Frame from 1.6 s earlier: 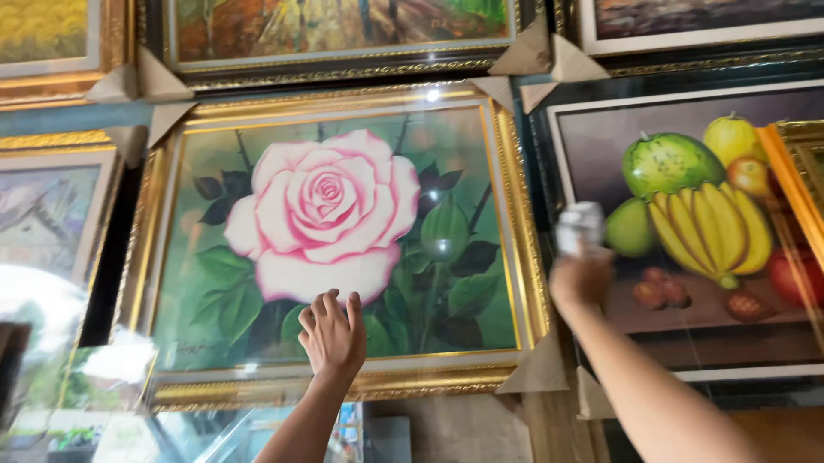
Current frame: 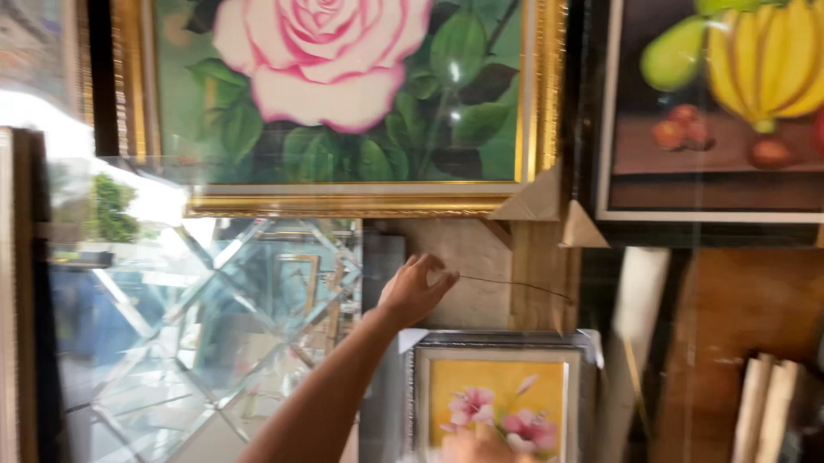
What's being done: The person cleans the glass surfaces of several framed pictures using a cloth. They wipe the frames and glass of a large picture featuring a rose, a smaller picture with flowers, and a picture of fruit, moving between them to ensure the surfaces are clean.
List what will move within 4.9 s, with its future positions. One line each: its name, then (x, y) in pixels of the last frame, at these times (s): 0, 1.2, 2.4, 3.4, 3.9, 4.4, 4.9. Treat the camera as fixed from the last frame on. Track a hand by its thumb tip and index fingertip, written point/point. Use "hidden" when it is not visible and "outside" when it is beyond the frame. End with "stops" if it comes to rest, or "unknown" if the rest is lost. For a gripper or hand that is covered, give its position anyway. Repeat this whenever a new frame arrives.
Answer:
crumpled white wiping cloth: (418, 458) (600, 338) outside outside (491, 430) outside outside
left hand: (459, 282)/(444, 279) (579, 350)/(564, 322) outside outside/(496, 454) outside outside outside
right hand: (455, 448)/(451, 442) (630, 351)/(610, 343) outside outside outside/(504, 440) outside outside

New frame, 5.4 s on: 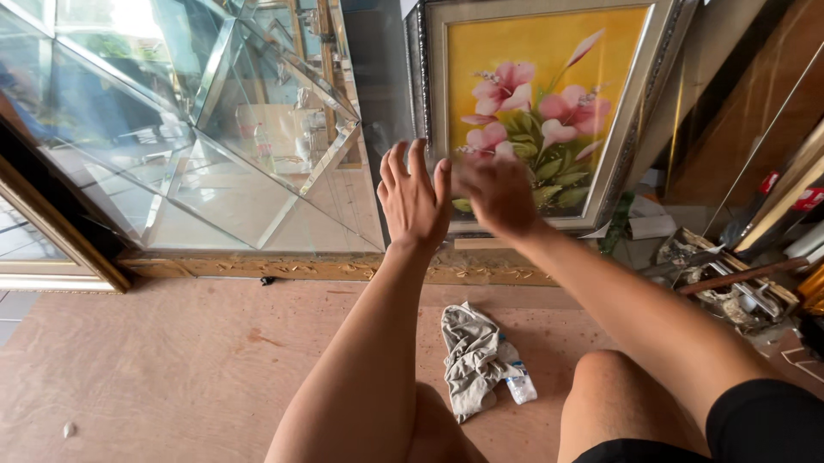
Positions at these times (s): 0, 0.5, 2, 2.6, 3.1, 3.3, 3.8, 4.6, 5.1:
crumpled white wiping cloth: (496, 157) (495, 65) (820, 71) (689, 161) outside outside hidden hidden hidden
large clear glass sheet: (425, 103) (425, 103) (425, 103) (425, 103) (425, 103) (425, 103) outside outside outside
left hand: (446, 167)/(422, 146) (443, 171)/(415, 144) (667, 188)/(638, 137) (656, 124)/(606, 96) outside unknown
right hand: (457, 186)/(433, 173) (549, 81)/(551, 60) (759, 112)/outside (654, 173)/(706, 176) outside unknown

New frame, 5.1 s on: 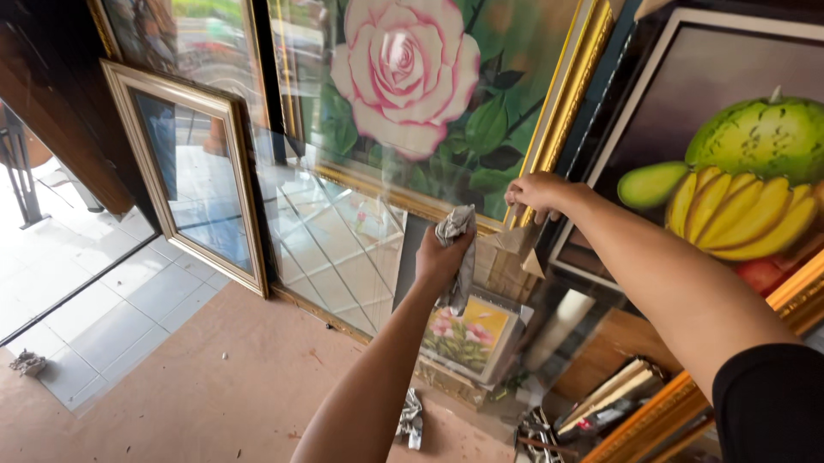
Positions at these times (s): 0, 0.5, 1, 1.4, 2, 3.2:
crumpled white wiping cloth: (456, 234) (465, 251) (418, 271) (372, 290) (335, 324) (251, 273)
large clear glass sheet: (393, 231) (384, 246) (360, 269) (351, 280) (318, 290) (272, 315)
left hand: (479, 232)/(452, 242) (491, 247)/(461, 250) (445, 272)/(422, 254) (393, 278)/(349, 272) (380, 304)/(301, 267) (256, 321)/(249, 297)
right hand: (503, 202)/(506, 211) (460, 221)/(465, 233) (427, 266)/(431, 268) (372, 263)/(389, 250) (327, 270)/(340, 241) (248, 244)/(281, 248)

